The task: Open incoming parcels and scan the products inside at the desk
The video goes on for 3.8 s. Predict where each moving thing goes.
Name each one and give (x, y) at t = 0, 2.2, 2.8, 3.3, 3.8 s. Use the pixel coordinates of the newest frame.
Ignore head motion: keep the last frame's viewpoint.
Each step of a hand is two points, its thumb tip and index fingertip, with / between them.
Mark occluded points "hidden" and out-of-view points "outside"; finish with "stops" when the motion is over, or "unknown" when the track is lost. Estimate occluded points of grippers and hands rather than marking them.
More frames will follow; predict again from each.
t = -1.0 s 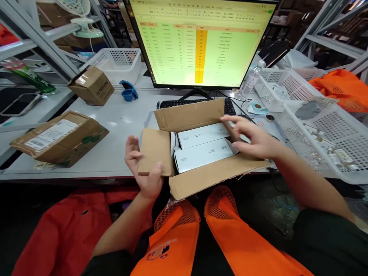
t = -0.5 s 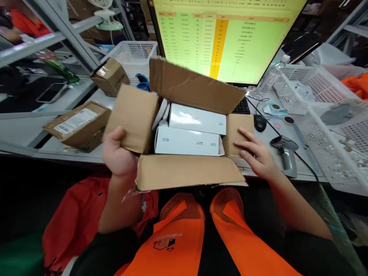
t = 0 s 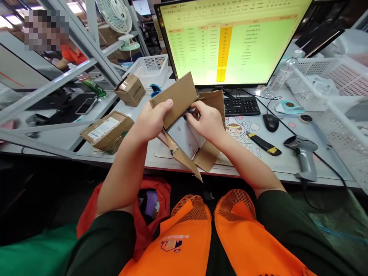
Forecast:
open cardboard parcel box: (190, 129) (170, 128) (192, 130) (145, 140) (97, 151)
pale blue product box: (195, 132) (183, 126) (199, 135) (250, 126) (182, 140)
pale blue product box: (182, 138) (169, 140) (184, 147) (150, 155) (118, 163)
left hand: (170, 100)/(168, 100) (144, 103)/(139, 103) (181, 117)/(179, 120) unknown
right hand: (188, 115)/(186, 108) (201, 142)/(193, 133) (199, 145)/(198, 136) (280, 118)/(269, 119) (165, 164)/(157, 144)

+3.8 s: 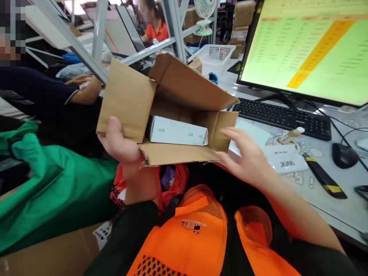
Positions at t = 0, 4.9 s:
pale blue product box: (178, 132) (209, 115)
left hand: (115, 121)/(100, 109) (205, 132)/(192, 116)

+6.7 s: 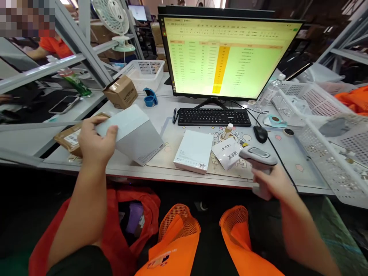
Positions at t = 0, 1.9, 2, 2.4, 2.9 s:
pale blue product box: (133, 135) hidden (124, 138) stops
grey barcode scanner: (259, 163) (294, 161) stops
right hand: (250, 169)/(253, 166) (227, 125)/(231, 120) (226, 126)/(230, 120) (227, 126)/(231, 119) (228, 125)/(228, 122)

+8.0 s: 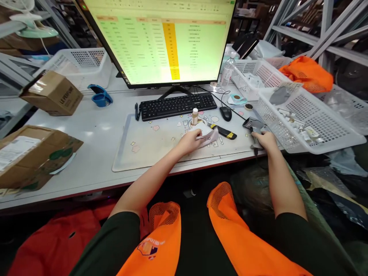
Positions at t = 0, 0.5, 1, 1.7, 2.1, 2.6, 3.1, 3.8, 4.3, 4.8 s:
grey barcode scanner: (256, 128) (239, 145) (226, 142) (254, 132) stops
white sachet: (208, 137) (178, 128) (179, 135) (185, 141) (184, 141) (186, 141) (192, 140) (189, 140) (187, 139) (187, 142)
left hand: (203, 141)/(201, 140) (183, 125)/(179, 126) (182, 135)/(179, 133) (185, 135)/(187, 133) (184, 138)/(186, 134) (185, 139)/(187, 134) (191, 145)/(191, 131) (188, 143)/(186, 125) (186, 142)/(185, 125) (186, 143)/(187, 128)
right hand: (252, 134)/(257, 136) (234, 157)/(234, 150) (223, 157)/(223, 157) (228, 121)/(227, 118) (195, 108)/(197, 105) (199, 111)/(198, 109) (200, 109)/(202, 102) (196, 111)/(194, 106) stops

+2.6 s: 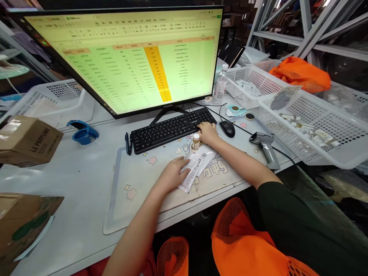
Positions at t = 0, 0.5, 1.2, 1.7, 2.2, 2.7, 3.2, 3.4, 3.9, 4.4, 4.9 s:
white sachet: (191, 170) (198, 167) (194, 168) (192, 168) (193, 172) (191, 172) (189, 172) (181, 171) (181, 171) (186, 166) (193, 166)
left hand: (189, 169)/(191, 161) (198, 174)/(195, 156) (194, 173)/(187, 150) (191, 172)/(186, 150) (192, 175)/(190, 154) (190, 177)/(191, 166) (187, 176)/(188, 162) (181, 152)/(179, 143) (191, 125)/(188, 118) (193, 166)/(185, 158) (196, 150)/(191, 144)
right hand: (200, 130)/(197, 127) (201, 128)/(200, 119) (196, 131)/(193, 125) (196, 130)/(196, 123) (194, 130)/(196, 124) (194, 129)/(195, 122) (194, 132)/(193, 127) (194, 132)/(193, 127) (194, 133)/(193, 128) (194, 133)/(193, 129) (201, 118)/(197, 113)

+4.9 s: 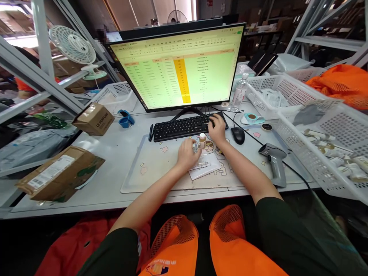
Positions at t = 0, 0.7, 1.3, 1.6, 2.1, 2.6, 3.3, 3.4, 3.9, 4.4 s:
grey barcode scanner: (275, 160) (275, 160) (275, 160) (275, 160) (275, 160) (275, 160) (275, 160) (275, 160) (273, 160) (296, 170)
small bottle with white cap: (202, 141) (180, 139) (178, 140) (179, 140) (180, 140) (182, 141) (182, 141) (183, 141) (181, 140) (188, 148)
left hand: (200, 149)/(197, 143) (176, 132)/(180, 138) (176, 132)/(178, 138) (177, 133)/(179, 139) (178, 133)/(180, 138) (180, 133)/(181, 138) (179, 134)/(181, 137) (179, 134)/(181, 137) (177, 133)/(180, 139) (191, 141)/(188, 143)
right hand: (211, 121)/(209, 117) (212, 133)/(210, 128) (209, 130)/(210, 127) (210, 131)/(213, 126) (207, 130)/(209, 124) (193, 123)/(196, 120) (200, 134)/(204, 130) (200, 135)/(204, 130) (255, 141)/(260, 137) (266, 168)/(268, 169)

